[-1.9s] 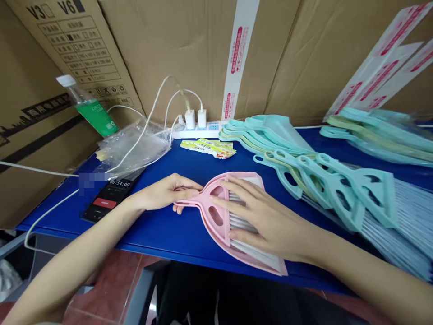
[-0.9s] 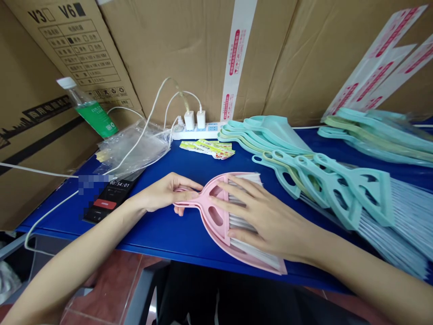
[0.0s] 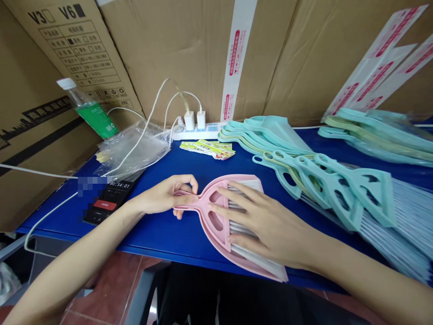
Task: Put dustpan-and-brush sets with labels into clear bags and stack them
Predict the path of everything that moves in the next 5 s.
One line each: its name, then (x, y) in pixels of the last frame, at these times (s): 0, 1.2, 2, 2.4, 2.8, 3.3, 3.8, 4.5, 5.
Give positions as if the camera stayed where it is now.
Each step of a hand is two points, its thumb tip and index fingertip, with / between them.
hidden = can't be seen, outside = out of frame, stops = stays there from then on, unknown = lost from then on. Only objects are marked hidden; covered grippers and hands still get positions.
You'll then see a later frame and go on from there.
pink dustpan and brush set: (227, 218) (219, 207) (220, 207) (221, 208) (220, 208) (221, 209) (221, 210) (222, 210) (224, 213)
yellow-green paper label: (215, 148) (215, 148) hidden hidden (224, 158) (239, 206) (238, 212) (239, 213) (241, 216)
left hand: (206, 202)/(192, 197) (188, 195)/(180, 194) (190, 195)/(181, 195) (190, 196)/(183, 196) (192, 194)/(183, 196) (194, 192)/(185, 195) (194, 192)/(186, 195) stops
right hand: (226, 237)/(208, 210) (242, 154)/(237, 158) unknown

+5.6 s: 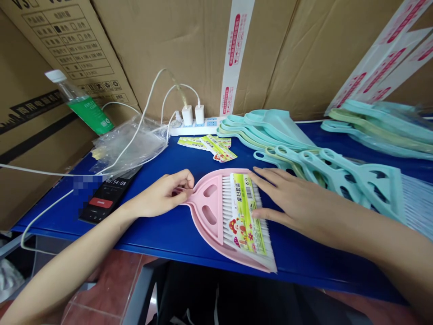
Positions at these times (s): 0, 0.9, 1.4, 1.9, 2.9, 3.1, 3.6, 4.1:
pink dustpan and brush set: (224, 212) (228, 209) (228, 209) (227, 210) (232, 197) (234, 197) (244, 184) (242, 186)
yellow-green paper label: (245, 214) (248, 217) (248, 217) (248, 217) (248, 217) (253, 198) (262, 185) (259, 187)
clear plastic bag: (133, 146) (129, 145) (129, 142) (143, 145) (167, 161) (167, 161) (171, 160) (173, 161)
left hand: (193, 192)/(188, 193) (155, 161)/(162, 156) (150, 162)/(155, 158) (154, 164)/(165, 165) (194, 204)/(197, 190) (195, 200)/(198, 189) (183, 172)/(186, 166) (175, 177)/(185, 164)
right hand: (249, 211)/(243, 175) (226, 170)/(225, 173) (232, 165)/(230, 165) (245, 168)/(242, 179) (251, 162)/(239, 151) (254, 172)/(239, 165) (264, 176)/(262, 155) (260, 180)/(255, 159)

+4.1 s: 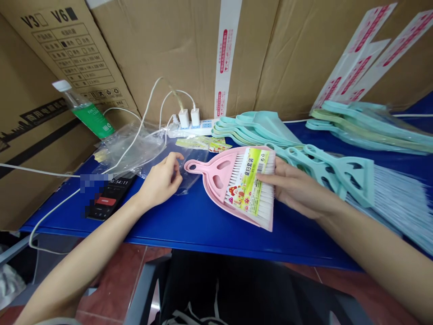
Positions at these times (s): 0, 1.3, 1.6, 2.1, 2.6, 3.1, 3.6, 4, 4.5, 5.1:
pink dustpan and brush set: (234, 180) (227, 178) (220, 182) (220, 182) (221, 183) (220, 184) (221, 185) (221, 186) (216, 184) (200, 180)
yellow-green paper label: (250, 181) (242, 180) (234, 184) (234, 184) (234, 186) (235, 186) (235, 188) (235, 189) (229, 187) (210, 183)
clear plastic bag: (172, 160) (176, 170) (179, 173) (185, 179) (187, 181) (186, 183) (187, 184) (188, 184) (191, 183) (197, 185)
left hand: (174, 175)/(183, 162) (191, 182)/(197, 176) (197, 185)/(200, 181) (169, 161)/(172, 158) (170, 168)/(178, 172) (173, 170)/(175, 173) (171, 167)/(176, 171) (174, 171)/(175, 174) (171, 171)/(174, 171) (154, 164)/(162, 164)
right hand: (249, 173)/(245, 156) (242, 171)/(241, 155) (235, 175)/(233, 161) (235, 175)/(234, 161) (232, 176)/(228, 168) (234, 176)/(230, 165) (234, 177)/(231, 162) (233, 177)/(229, 162) (233, 179)/(228, 162) (234, 179)/(239, 158)

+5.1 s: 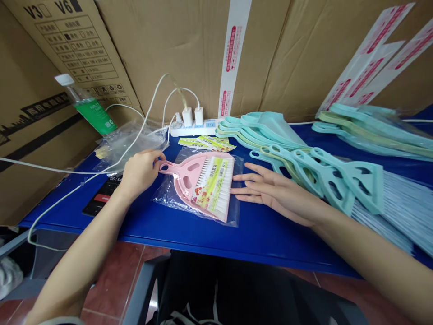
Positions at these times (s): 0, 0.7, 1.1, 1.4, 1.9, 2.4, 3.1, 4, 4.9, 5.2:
pink dustpan and brush set: (202, 180) (193, 179) (193, 180) (195, 180) (207, 186) (207, 183) (211, 184) (217, 187) (222, 180) (222, 180)
yellow-green paper label: (212, 183) (203, 183) (203, 183) (206, 187) (211, 194) (212, 193) (213, 195) (218, 198) (223, 189) (223, 189)
clear plastic bag: (200, 185) (199, 186) (200, 187) (201, 189) (212, 200) (212, 198) (216, 201) (221, 205) (224, 194) (224, 194)
left hand: (156, 163)/(164, 163) (156, 158)/(162, 157) (163, 162)/(170, 162) (169, 165)/(176, 163) (185, 175)/(197, 163) (189, 177)/(191, 170) (188, 171)/(185, 169) (192, 178)/(197, 172) (201, 201)/(204, 207) (201, 204)/(200, 212)
right hand: (239, 180)/(243, 159) (244, 181)/(232, 173) (241, 181)/(229, 185) (239, 185)/(233, 194) (240, 216)/(233, 226) (248, 198)/(242, 208) (250, 215)/(246, 216) (254, 194)/(241, 180) (246, 204)/(242, 210) (247, 203)/(244, 215)

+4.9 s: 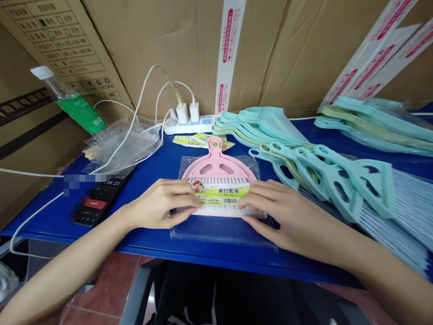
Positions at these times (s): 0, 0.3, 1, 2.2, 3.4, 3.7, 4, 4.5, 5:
clear plastic bag: (221, 199) (220, 199) (220, 199) (220, 198) (219, 189) stops
left hand: (195, 207)/(199, 212) (195, 210)/(194, 218) (189, 212)/(185, 223) (173, 224)/(183, 231) (184, 206)/(181, 214) (196, 202)/(185, 210) (196, 199)/(184, 210) (195, 200)/(186, 208) (189, 198)/(187, 199)
right hand: (245, 210)/(240, 216) (246, 209)/(243, 221) (246, 214)/(249, 226) (246, 213)/(246, 224) (248, 218)/(245, 222) (249, 205)/(247, 218) (251, 202)/(236, 196) (254, 201)/(236, 191) (254, 200)/(230, 184)

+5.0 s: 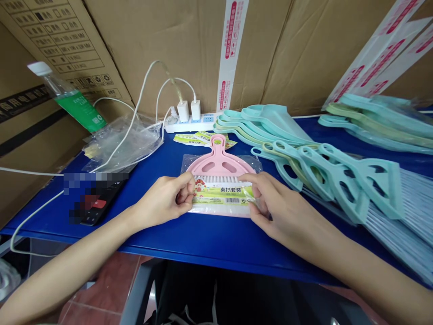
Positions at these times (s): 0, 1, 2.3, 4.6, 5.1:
left hand: (191, 197)/(189, 198) (187, 194)/(209, 197) (198, 196)/(215, 194) (180, 185)/(188, 195) (188, 197)/(203, 194)
right hand: (257, 199)/(233, 183) (263, 186)/(256, 188) (233, 201)/(228, 203) (254, 192)/(249, 209) (259, 193)/(249, 208)

